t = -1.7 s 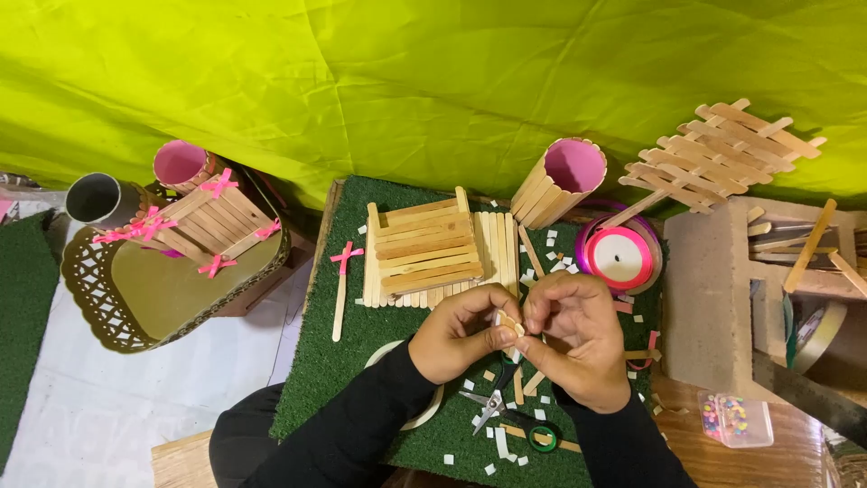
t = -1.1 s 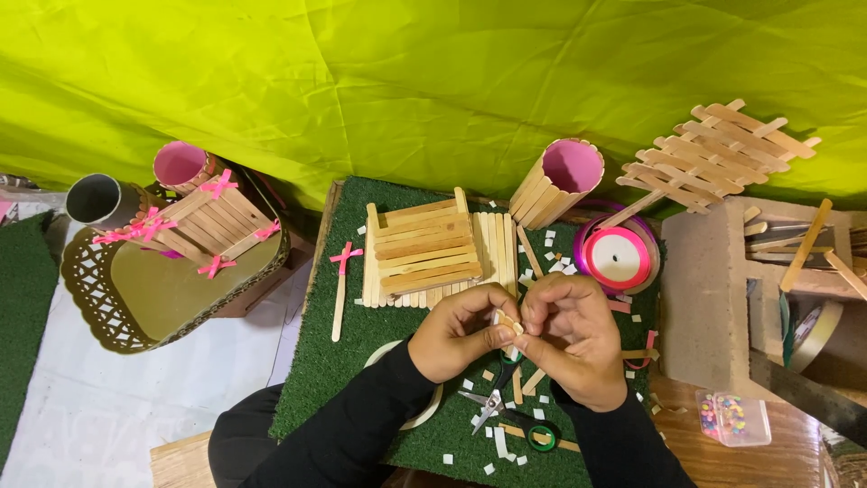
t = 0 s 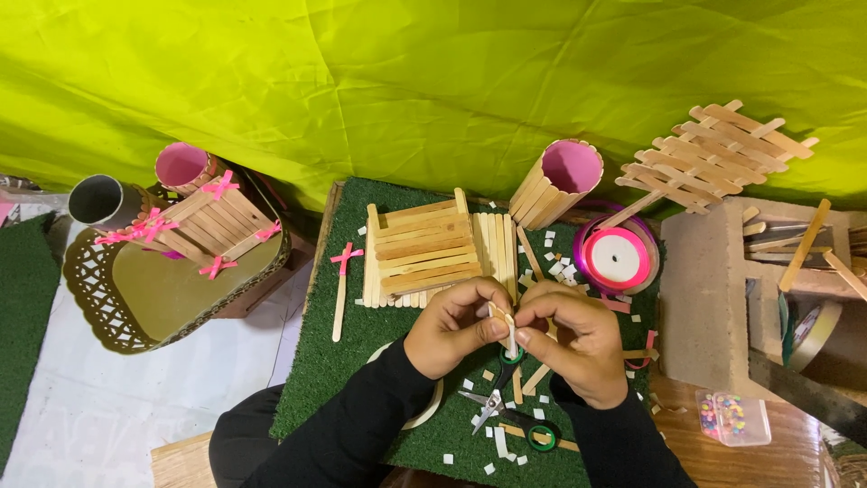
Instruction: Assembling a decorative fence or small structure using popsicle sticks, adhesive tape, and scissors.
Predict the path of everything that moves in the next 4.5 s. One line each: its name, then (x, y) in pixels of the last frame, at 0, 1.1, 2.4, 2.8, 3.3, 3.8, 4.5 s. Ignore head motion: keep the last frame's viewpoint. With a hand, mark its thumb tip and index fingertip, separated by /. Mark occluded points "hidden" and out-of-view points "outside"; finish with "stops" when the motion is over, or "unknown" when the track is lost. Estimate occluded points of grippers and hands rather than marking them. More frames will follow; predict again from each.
small popsicle stick panel with tape: (503, 325) (495, 297) (496, 304) (505, 319) stops
left hand: (505, 328)/(508, 314) (501, 298)/(486, 274) (502, 305)/(497, 285) (516, 329)/(514, 311) (514, 324)/(516, 306) (511, 327)/(509, 299) (508, 325)/(488, 299)
right hand: (517, 337)/(517, 329) (503, 308)/(511, 284) (513, 306)/(525, 275) (513, 327)/(559, 280) stops

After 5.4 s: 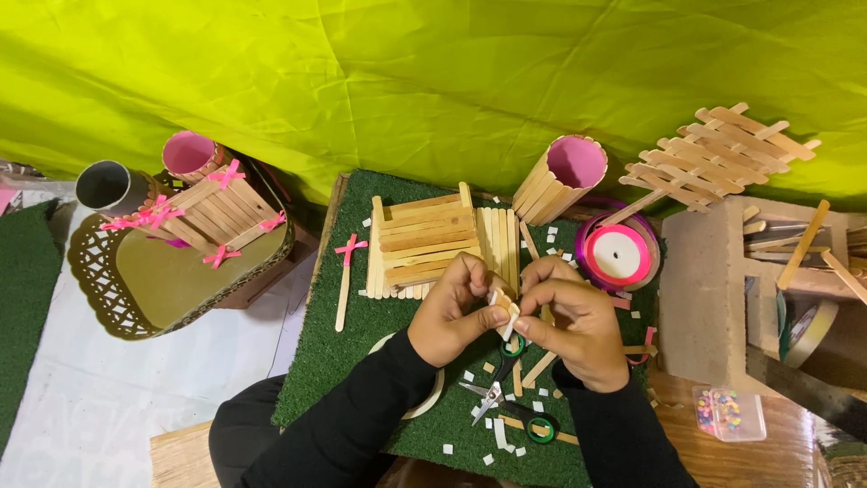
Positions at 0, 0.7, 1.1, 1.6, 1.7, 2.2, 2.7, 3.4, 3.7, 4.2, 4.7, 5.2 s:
small popsicle stick panel with tape: (504, 310) (501, 301) (500, 297) (496, 299) (492, 296) (449, 272) (492, 314) (503, 244) (480, 231) (468, 230) stops
white tape backing strip: (511, 321) (508, 315) (506, 310) (514, 320) (518, 323) (487, 330) (464, 360) stops
left hand: (506, 313)/(478, 288) (503, 301)/(475, 289) (500, 295)/(471, 287) (495, 290)/(464, 275) (490, 285)/(461, 270) (441, 264)/(414, 248) (485, 318)/(475, 270) (402, 235)/(394, 224) (383, 223)/(372, 220) (378, 228)/(365, 224) (381, 230)/(370, 225) (385, 232)/(374, 224)
right hand: (513, 323)/(523, 318) (510, 306)/(521, 313) (512, 298)/(516, 308) (513, 322)/(517, 328) (516, 331)/(522, 338) (482, 328)/(479, 332) (499, 302)/(483, 298) (502, 263)/(537, 208) (480, 251)/(514, 188) (468, 248)/(498, 172) stops

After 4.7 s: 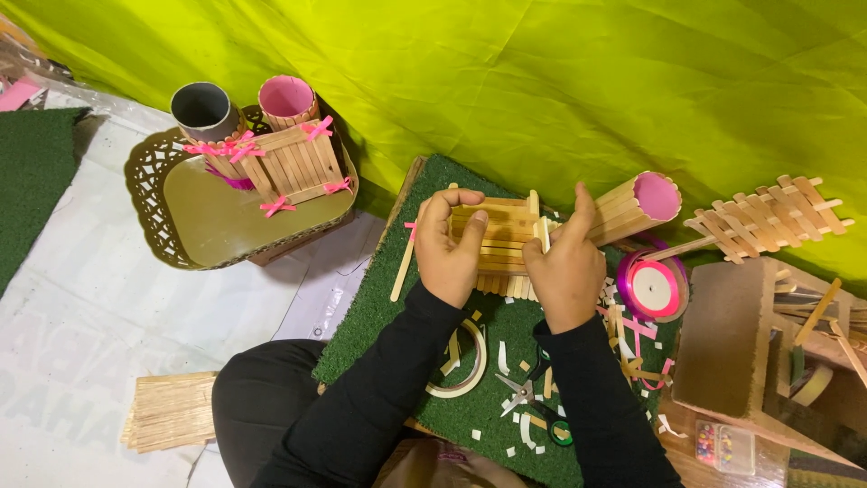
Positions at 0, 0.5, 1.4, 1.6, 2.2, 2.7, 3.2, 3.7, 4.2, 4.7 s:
left hand: (480, 212)/(479, 205) (481, 216)/(479, 205) (495, 239)/(508, 220) (498, 256)/(510, 240) (498, 255)/(510, 243) (512, 256)/(519, 246) (514, 258)/(522, 244) (517, 258)/(523, 247) (514, 259)/(524, 246) (506, 248)/(518, 237)
right hand: (538, 247)/(584, 186) (539, 247)/(589, 186) (540, 246)/(584, 190) (542, 246)/(582, 192) (537, 248)/(559, 206) (537, 245)/(551, 221) (539, 238)/(552, 221) (540, 255)/(588, 203) (537, 257)/(591, 198) (539, 258)/(589, 205)

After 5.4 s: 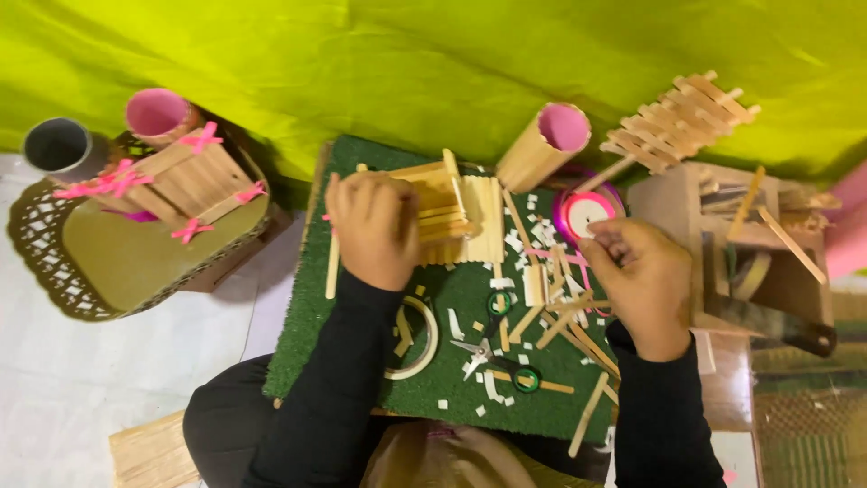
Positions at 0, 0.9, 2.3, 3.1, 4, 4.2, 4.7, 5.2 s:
small popsicle stick panel with tape: (535, 285) (541, 282) (550, 265) (551, 271) (544, 262) (536, 262) (529, 263) (531, 268)
left hand: (405, 197)/(417, 202) (397, 273)/(407, 271) (530, 278)/(532, 249) (529, 280)/(534, 265) (524, 267)/(525, 255) (520, 264)/(521, 252) (516, 266)/(519, 256) (510, 273)/(511, 265)
right hand: (581, 246)/(590, 236) (536, 293)/(552, 280) (540, 293)/(548, 251) (548, 279)/(545, 265) (528, 274)/(540, 258) (526, 271)/(535, 256) (522, 275)/(527, 259) (520, 285)/(526, 264)

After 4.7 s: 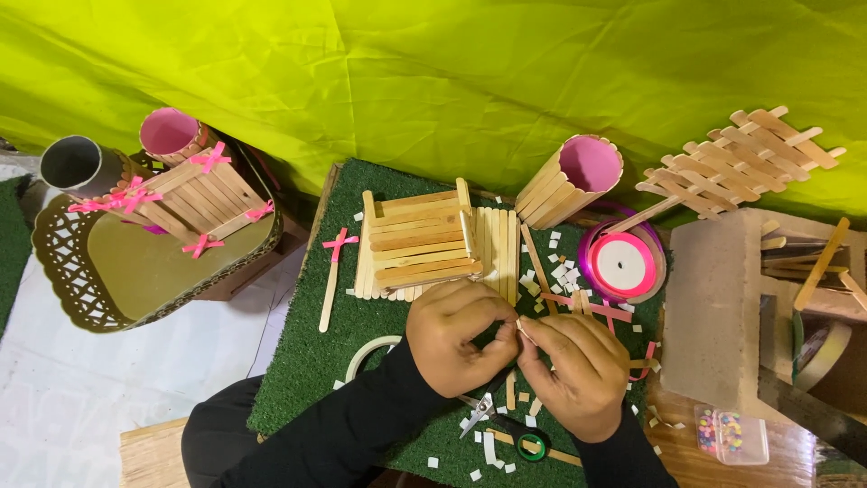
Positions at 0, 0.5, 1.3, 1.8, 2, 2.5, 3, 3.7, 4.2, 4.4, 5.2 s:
small popsicle stick panel with tape: (523, 331) (527, 333) (524, 334) (522, 339) (523, 347) (545, 321) (509, 329) (506, 321) (508, 322) (509, 322) (513, 330)
left hand: (510, 330)/(511, 321) (504, 335)/(505, 326) (511, 336)/(505, 329) (500, 338)/(499, 335) (499, 333)/(497, 339) (519, 345)/(519, 317) (502, 316)/(507, 302) (517, 326)/(510, 274) (515, 329)/(510, 275) (514, 332)/(511, 275) (518, 330)/(496, 302)
right hand: (522, 333)/(526, 319) (520, 344)/(527, 322) (521, 343)/(528, 323) (517, 353)/(521, 331) (523, 348)/(522, 327) (561, 327)/(571, 309) (530, 354)/(536, 313) (536, 326)/(568, 341) (534, 324)/(565, 335) (533, 326)/(554, 330) (537, 332)/(538, 322)

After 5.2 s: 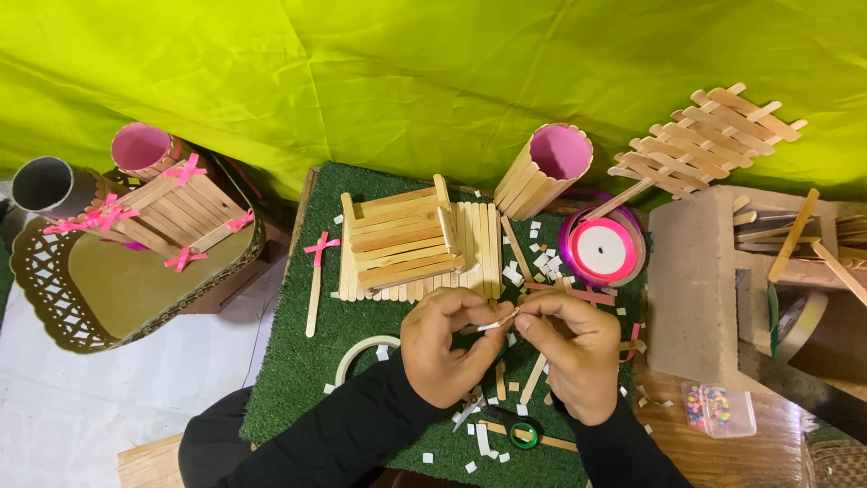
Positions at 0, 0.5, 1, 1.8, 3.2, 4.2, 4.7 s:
small popsicle stick panel with tape: (496, 324) (508, 323) (498, 327) (506, 309) (509, 325) (505, 320) (498, 312)
left hand: (500, 323)/(475, 297) (511, 333)/(503, 324) (509, 332)/(484, 299) (506, 325)/(483, 281) (514, 334)/(493, 288) (508, 328)/(483, 288) (501, 315)/(473, 274)
right hand: (520, 324)/(521, 313) (531, 330)/(527, 320) (534, 327)/(529, 324) (524, 320)/(528, 309) (538, 329)/(541, 332) (528, 320)/(531, 323) (520, 320)/(519, 313)

